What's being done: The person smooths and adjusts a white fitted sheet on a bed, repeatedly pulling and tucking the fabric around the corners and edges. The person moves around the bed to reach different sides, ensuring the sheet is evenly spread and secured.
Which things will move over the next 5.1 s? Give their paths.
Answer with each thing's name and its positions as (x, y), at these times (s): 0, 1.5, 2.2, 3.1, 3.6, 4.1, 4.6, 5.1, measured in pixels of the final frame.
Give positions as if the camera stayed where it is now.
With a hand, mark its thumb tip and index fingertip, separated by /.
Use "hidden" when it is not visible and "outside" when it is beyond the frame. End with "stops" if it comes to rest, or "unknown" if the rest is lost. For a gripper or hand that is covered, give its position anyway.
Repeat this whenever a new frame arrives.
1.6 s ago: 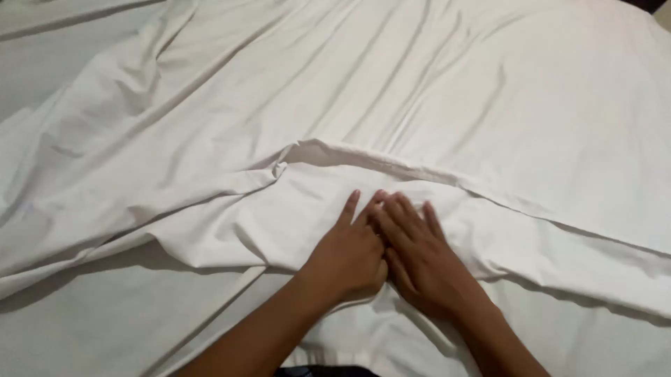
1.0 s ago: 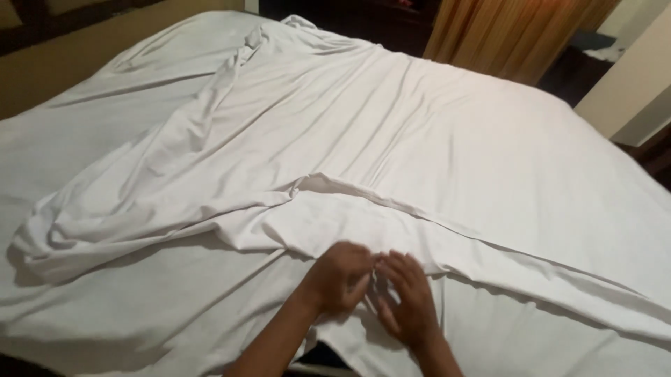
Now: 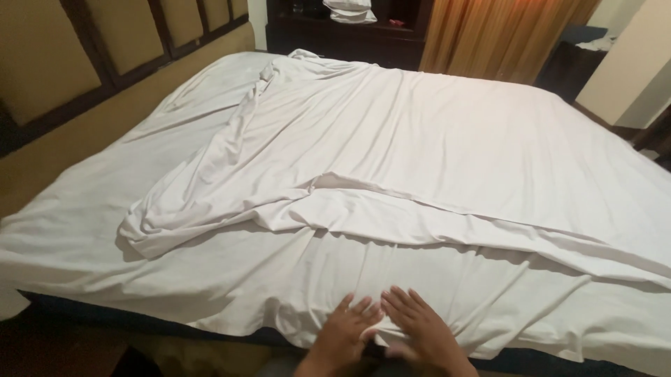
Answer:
white bottom sheet: (115, 262) (86, 241) (72, 237) (251, 290) (278, 289) (309, 296) (344, 296) (353, 294)
left hand: (374, 330)/(380, 314) (268, 300)/(273, 281) (246, 328)/(257, 310) (478, 346)/(480, 311) (470, 353)/(484, 337) (499, 366)/(498, 321) (559, 352)/(572, 326) (580, 357)/(586, 354)
right hand: (393, 332)/(384, 299) (297, 313)/(299, 280) (298, 336)/(286, 313) (486, 332)/(483, 301) (515, 343)/(493, 325) (565, 350)/(562, 321) (586, 335)/(589, 307) outside/(627, 368)

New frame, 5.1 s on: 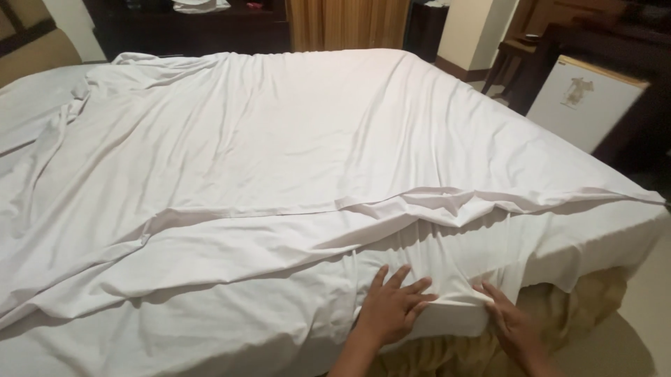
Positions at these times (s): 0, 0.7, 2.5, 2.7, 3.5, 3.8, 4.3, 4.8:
white top sheet: (288, 162) (288, 162) (288, 162) (288, 162) (182, 183) (183, 178) (193, 176) (192, 187)
white bottom sheet: (189, 335) (180, 346) outside stops
left hand: (427, 304)/(435, 296) (455, 345)/(453, 327) (303, 338)/(297, 313) (211, 327)/(193, 299) (136, 288)/(112, 260) (156, 247)/(132, 235) (157, 259)/(143, 247) (130, 318)/(142, 293)
right hand: (488, 303)/(478, 289) (512, 326)/(504, 311) (391, 303)/(392, 286) (327, 306)/(331, 279) (219, 246)/(227, 248) (207, 230)/(218, 206) (213, 239)/(229, 233) (220, 286)/(236, 282)

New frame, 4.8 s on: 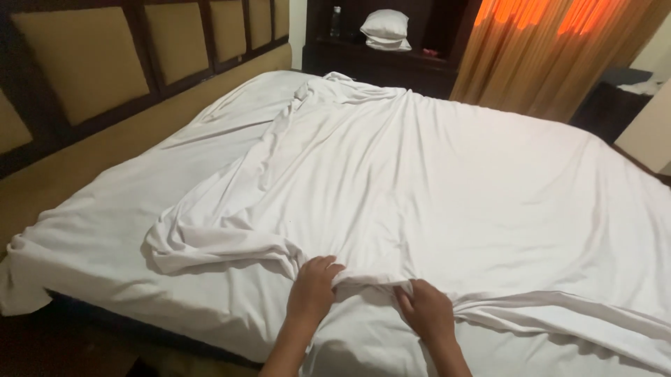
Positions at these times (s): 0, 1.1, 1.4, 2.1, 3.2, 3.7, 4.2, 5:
white top sheet: (409, 199) (413, 233) (414, 235) (432, 235) (432, 244) (432, 247) (422, 243) (396, 232)
left hand: (328, 281)/(342, 266) (304, 367)/(302, 372) outside/(317, 366) outside/(481, 357) outside outside (403, 353)/(394, 316) (266, 266)/(243, 240)
right hand: (398, 290)/(408, 293) outside outside outside/(491, 347) outside outside (470, 366)/(477, 336) (285, 302)/(326, 273)

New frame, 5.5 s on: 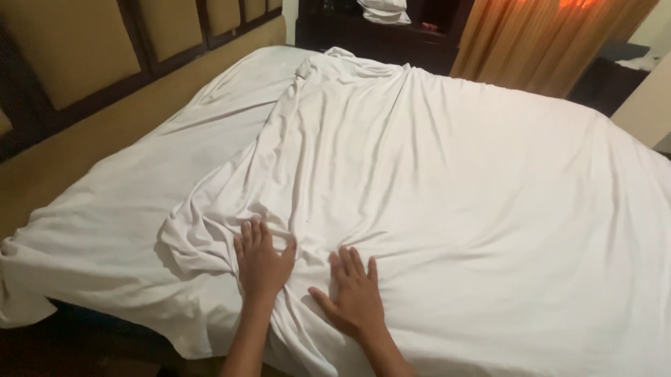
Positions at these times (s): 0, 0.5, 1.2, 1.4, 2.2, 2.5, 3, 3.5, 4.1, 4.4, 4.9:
white top sheet: (419, 209) (419, 215) (409, 211) (409, 209) (418, 214) (424, 215) (425, 216) (422, 213) (453, 216) (492, 225) (540, 240)
left hand: (292, 240)/(260, 220) (271, 240)/(267, 228) (255, 269)/(246, 257) (275, 275)/(247, 249) (297, 280)/(283, 253) (297, 281)/(284, 254) (298, 284)/(284, 257) (299, 283)/(285, 257) (283, 285)/(273, 264) (380, 304)/(360, 281) outside/(655, 367)
right hand: (312, 290)/(337, 255) (317, 279)/(315, 265) (300, 320)/(292, 307) (309, 309)/(300, 297) (323, 299)/(315, 293) (324, 299)/(317, 293) (325, 299)/(319, 293) (325, 302)/(327, 272) (438, 354)/(431, 327) (635, 349)/(625, 323) outside

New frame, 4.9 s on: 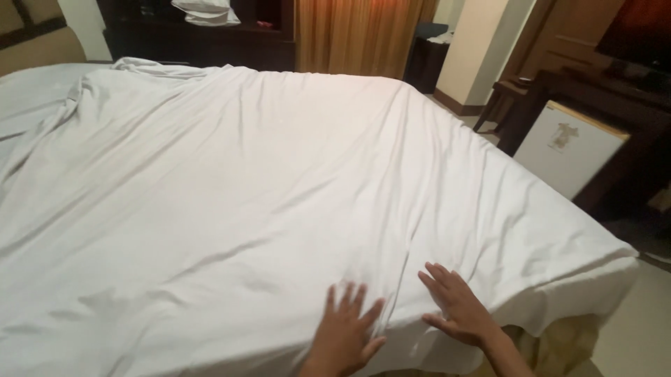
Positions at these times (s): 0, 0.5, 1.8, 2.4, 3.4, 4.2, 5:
white top sheet: (278, 215) (286, 223) (310, 209) (313, 211) (325, 200) (317, 195) (327, 208)
left hand: (383, 337)/(377, 296) (415, 320)/(422, 299) (450, 354)/(462, 321) (453, 327)/(465, 309) (502, 308)/(500, 288) (447, 268)/(451, 252) outside/(510, 362)
right hand: (420, 312)/(421, 270) (453, 308)/(439, 288) (536, 322)/(525, 287) (547, 324)/(537, 307) (533, 254)/(520, 240) (526, 235)/(527, 222) (604, 311)/(597, 287)

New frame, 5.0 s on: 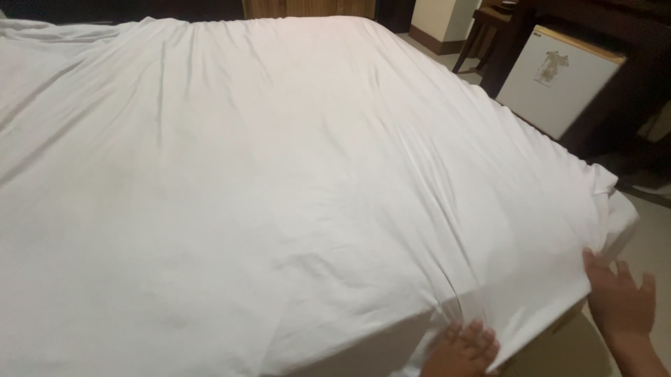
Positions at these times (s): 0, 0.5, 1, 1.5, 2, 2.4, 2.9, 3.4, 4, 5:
white top sheet: (273, 188) (278, 189) (261, 194) (198, 206) (138, 224) stops
left hand: (494, 374)/(491, 344) outside/(524, 358) (434, 304)/(423, 266) (263, 278)/(242, 249) (160, 302)/(127, 280) (152, 308)/(126, 284) (150, 309)/(126, 286) (152, 311)/(127, 289) (152, 316)/(128, 291) (155, 319)/(131, 295)
right hand: (596, 277)/(588, 249) (614, 293)/(616, 276) (539, 234)/(538, 225) (293, 254)/(314, 215) (179, 326)/(176, 286) (197, 310)/(186, 295) (206, 298)/(194, 292) (206, 296)/(199, 293) (211, 297)/(204, 294) (209, 307)/(202, 306)

